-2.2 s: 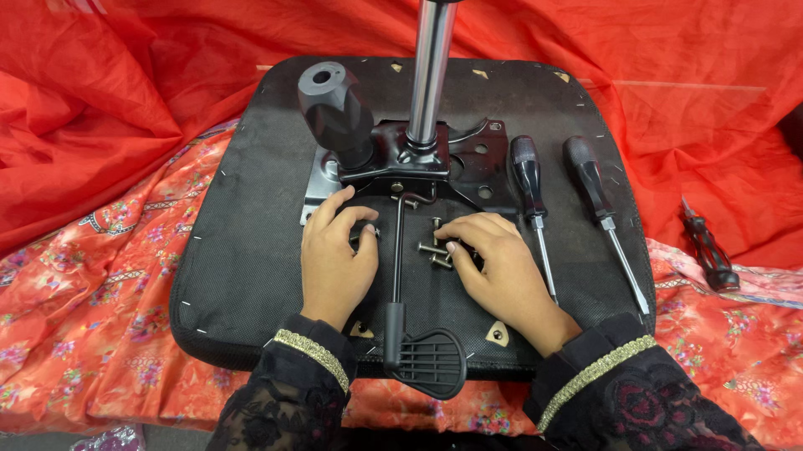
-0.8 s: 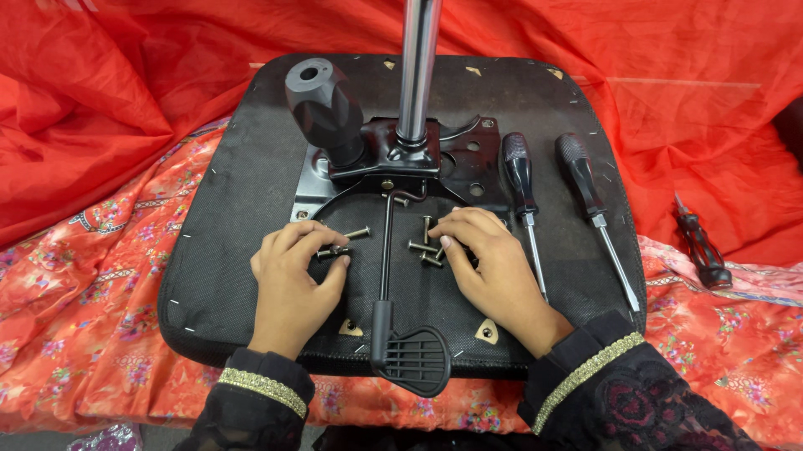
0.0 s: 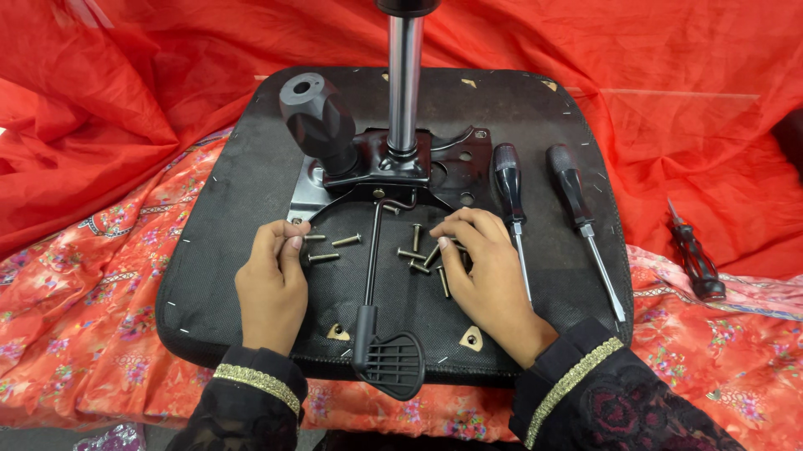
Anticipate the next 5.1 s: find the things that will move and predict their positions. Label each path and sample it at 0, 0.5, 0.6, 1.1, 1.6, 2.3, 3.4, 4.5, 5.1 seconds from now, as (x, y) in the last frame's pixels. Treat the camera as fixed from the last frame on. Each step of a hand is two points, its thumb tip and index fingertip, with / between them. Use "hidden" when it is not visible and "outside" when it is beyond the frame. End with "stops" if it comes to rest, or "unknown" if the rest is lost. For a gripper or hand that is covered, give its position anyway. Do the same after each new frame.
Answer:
black-handled Phillips screwdriver: (513, 210) (513, 210) (518, 208) (500, 191) (416, 160) (390, 130) (332, 128) (307, 127) (303, 124)
silver bolt: hidden hidden (290, 236) (290, 230) (314, 222) (312, 220) (318, 227) stops
left hand: (294, 235)/(294, 230) (289, 236)/(289, 232) (285, 236)/(286, 229) (295, 233)/(292, 219) (316, 228)/(315, 212) (311, 223)/(314, 212) (315, 234)/(324, 220) (316, 236)/(317, 217) (317, 235)/(318, 224)
right hand: (445, 242)/(439, 233) (508, 208)/(533, 187) (497, 215)/(530, 188) (509, 190)/(497, 190) (438, 162)/(422, 150) (390, 161)/(421, 126) (329, 175)/(365, 123) (308, 181)/(333, 133) (303, 180)/(332, 142)

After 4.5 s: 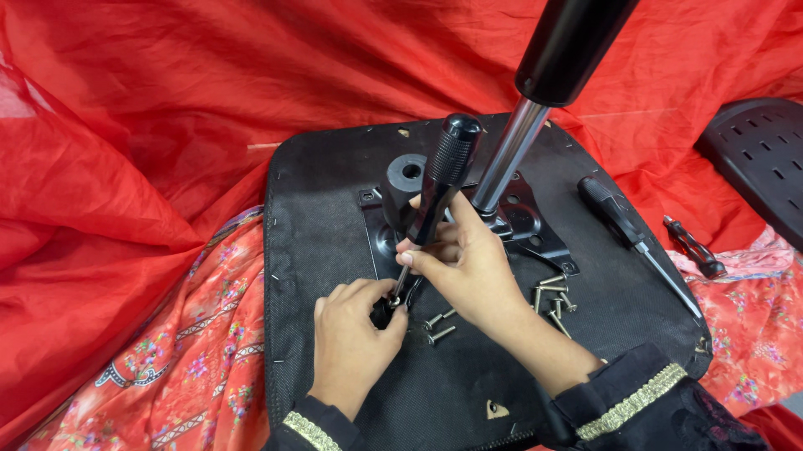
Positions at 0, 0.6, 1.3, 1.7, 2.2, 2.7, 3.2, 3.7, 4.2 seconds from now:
black-handled Phillips screwdriver: (432, 208) (426, 206) (422, 212) (430, 214) (401, 216) (418, 216) (404, 217) (422, 221) (441, 217)
right hand: (406, 257)/(417, 202) (400, 257)/(416, 211) (394, 258)/(416, 204) (401, 259)/(408, 224) (385, 262)/(413, 243) (398, 261)/(399, 245) (382, 268)/(399, 260) (398, 276)/(397, 269) (393, 268)/(405, 266)

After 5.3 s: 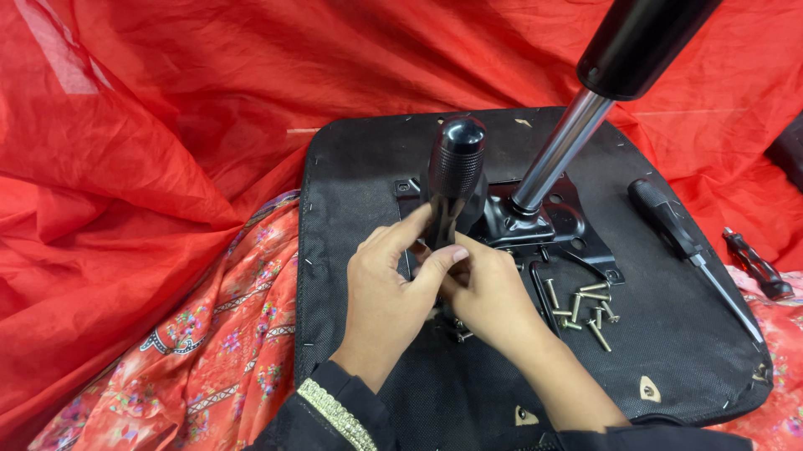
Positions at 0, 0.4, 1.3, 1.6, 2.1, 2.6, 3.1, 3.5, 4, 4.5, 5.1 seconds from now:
black-handled Phillips screwdriver: (447, 210) (461, 210) (459, 211) (461, 215) (449, 209) (444, 204) (455, 207) (447, 203) (452, 209) (452, 205) (474, 223)
left hand: (462, 250)/(438, 206) (459, 253)/(441, 216) (457, 249)/(442, 216) (440, 248)/(443, 218) (466, 259)/(441, 208) (449, 243)/(431, 203) (462, 246)/(447, 207) (459, 237)/(462, 210) (468, 242)/(459, 215) (440, 212)/(444, 187) (433, 219)/(440, 216)
right hand: (435, 273)/(431, 257) (440, 269)/(443, 260) (438, 273)/(438, 259) (432, 269)/(439, 255) (438, 270)/(429, 249) (433, 264)/(437, 246) (447, 270)/(436, 263) (432, 267)/(440, 250) (436, 265)/(437, 257) (440, 245)/(434, 206) (439, 258)/(434, 197)

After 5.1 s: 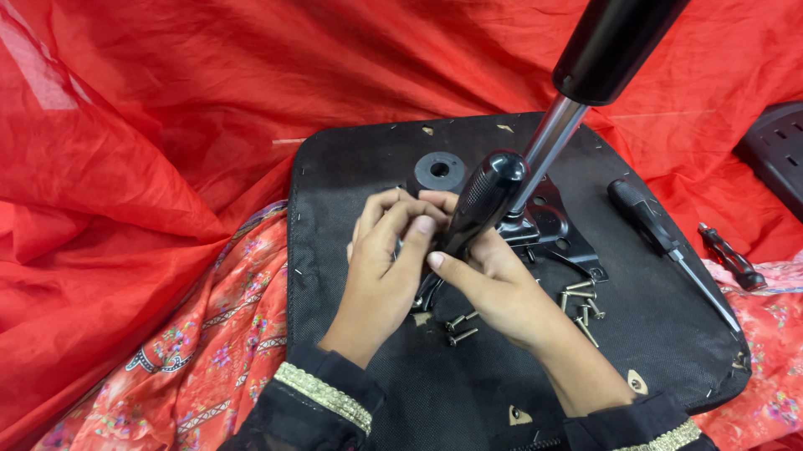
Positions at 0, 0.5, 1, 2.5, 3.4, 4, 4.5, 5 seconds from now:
black-handled Phillips screwdriver: (467, 225) (466, 211) (483, 223) (467, 216) (445, 212) (450, 216) (447, 220) (444, 220)
left hand: (427, 222)/(434, 220) (420, 307)/(409, 283) (421, 308)/(422, 292) (474, 253)/(443, 195) (470, 233)/(439, 175) (487, 220)/(453, 179) (491, 228)/(460, 196) (481, 228)/(453, 194)
right hand: (434, 261)/(428, 200) (451, 234)/(441, 200) (436, 233)/(460, 207) (427, 259)/(449, 215) (438, 254)/(426, 216) (433, 260)/(442, 201) (430, 266)/(435, 212) (425, 257)/(435, 218)

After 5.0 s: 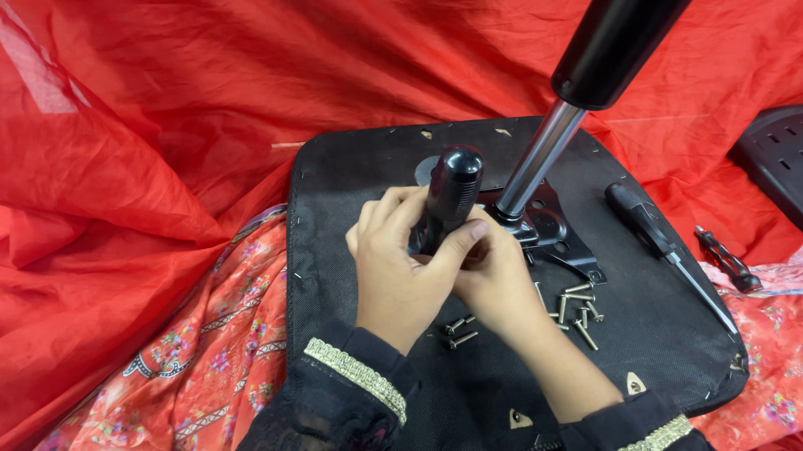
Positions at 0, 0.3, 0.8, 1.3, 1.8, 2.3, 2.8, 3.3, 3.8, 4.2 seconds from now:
left hand: (480, 228)/(452, 195) (474, 225)/(445, 186) (461, 219)/(446, 184) (461, 220)/(431, 182) (472, 234)/(446, 192) (483, 238)/(457, 197) (484, 241)/(457, 197) (464, 230)/(453, 184) (472, 221)/(447, 181) (475, 233)/(452, 184)
right hand: (425, 258)/(434, 219) (441, 259)/(428, 234) (441, 252)/(424, 216) (437, 254)/(424, 221) (432, 265)/(430, 227) (434, 267)/(435, 229) (432, 259)/(435, 217) (437, 252)/(435, 220) stops

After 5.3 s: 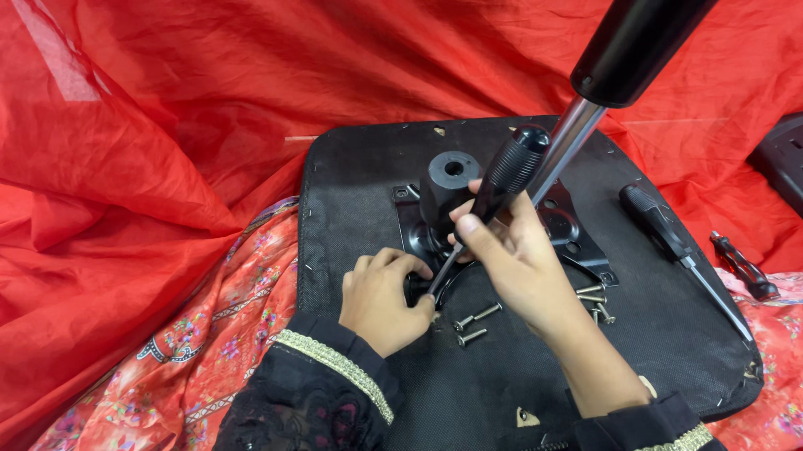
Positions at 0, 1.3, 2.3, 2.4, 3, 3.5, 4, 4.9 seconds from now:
black-handled Phillips screwdriver: (486, 209) (551, 235) (762, 199) (764, 197) (776, 191) (764, 188) (751, 190) (740, 187)
silver bolt: (464, 322) (464, 322) (445, 308) (441, 295) (659, 234) (628, 234) (624, 245) (620, 256)
left hand: (426, 304)/(426, 274) (430, 300)/(424, 289) (433, 309)/(429, 299) (422, 292)/(417, 285) (616, 238)/(602, 228) (601, 233)/(593, 220) (604, 245)/(591, 233) (588, 260)/(582, 249)
right hand: (466, 222)/(472, 188) (514, 246)/(508, 233) (747, 192)/(713, 194) (753, 189)/(718, 192) (764, 188)/(737, 190) (742, 192)/(728, 183) (731, 193)/(718, 189) (721, 192)/(705, 187)

